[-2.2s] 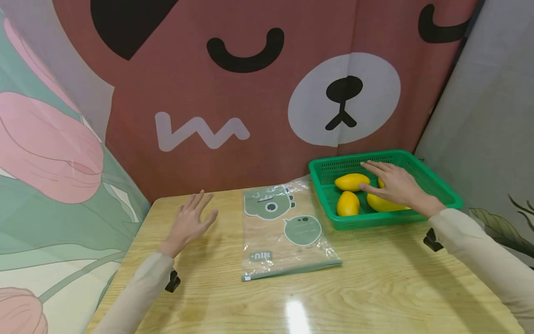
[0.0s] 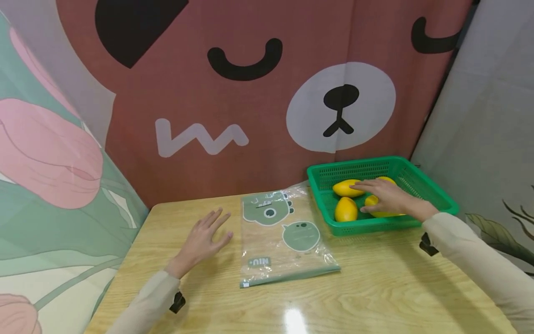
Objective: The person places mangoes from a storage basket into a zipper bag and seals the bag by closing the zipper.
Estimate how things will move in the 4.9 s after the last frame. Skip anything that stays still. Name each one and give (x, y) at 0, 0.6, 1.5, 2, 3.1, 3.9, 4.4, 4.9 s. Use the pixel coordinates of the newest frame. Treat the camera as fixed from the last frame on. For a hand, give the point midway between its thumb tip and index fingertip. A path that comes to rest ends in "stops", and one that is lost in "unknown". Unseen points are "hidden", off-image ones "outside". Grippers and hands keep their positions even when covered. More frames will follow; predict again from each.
left hand: (232, 224) (238, 231) (245, 244) (252, 252) (260, 272) (261, 284) stops
right hand: (359, 199) (358, 202) (354, 205) (353, 207) (351, 211) stops

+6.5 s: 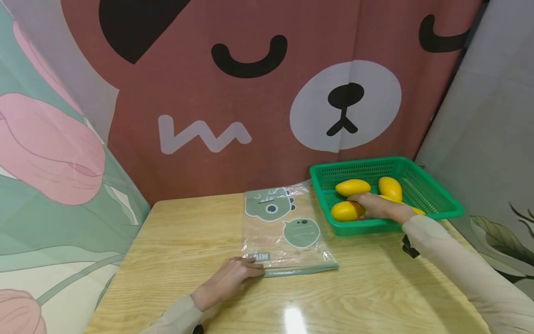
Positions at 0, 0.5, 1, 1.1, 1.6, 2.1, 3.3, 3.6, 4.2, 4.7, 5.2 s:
yellow mango: (348, 211) (348, 211) (348, 211) (348, 211) (349, 211) (349, 210) (352, 202) (353, 202) (352, 200) (354, 197) (354, 195)
left hand: (263, 276) (261, 273) (260, 272) (260, 271) (258, 268) (260, 262) (261, 261) (262, 261) (262, 257) stops
right hand: (354, 212) (354, 212) (354, 213) (354, 213) (354, 213) (354, 210) (358, 202) (358, 202) (358, 201) stops

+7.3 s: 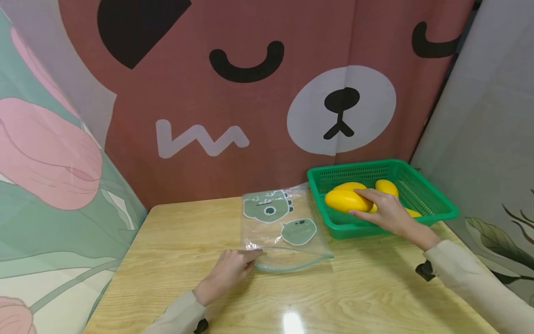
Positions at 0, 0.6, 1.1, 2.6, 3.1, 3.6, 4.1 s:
yellow mango: (349, 201) (346, 205) (343, 209) (332, 221) (327, 226) (323, 231) (317, 239)
right hand: (356, 203) (355, 206) (352, 211) (340, 223) (336, 227) (332, 233) (323, 241)

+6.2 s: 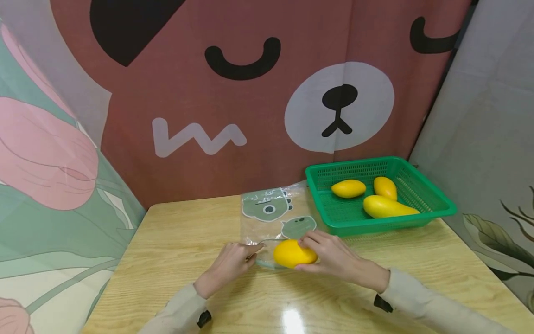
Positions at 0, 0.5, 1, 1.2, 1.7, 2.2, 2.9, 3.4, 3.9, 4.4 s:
yellow mango: (296, 254) (295, 255) (294, 255) (293, 257) (291, 259) (290, 262) (287, 258) (284, 255) stops
right hand: (300, 259) (299, 262) (298, 264) (297, 265) (297, 265) (300, 268) (292, 267) (290, 262) (289, 259) (292, 257)

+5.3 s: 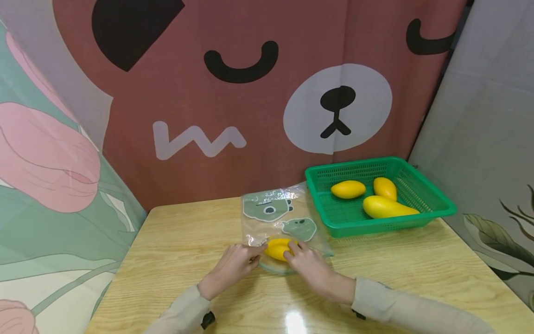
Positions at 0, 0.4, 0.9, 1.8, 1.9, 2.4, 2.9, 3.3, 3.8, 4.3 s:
right hand: (297, 257) (296, 257) (294, 260) (301, 253) (302, 252) (306, 246) (311, 239) (316, 233) (324, 225) (329, 221)

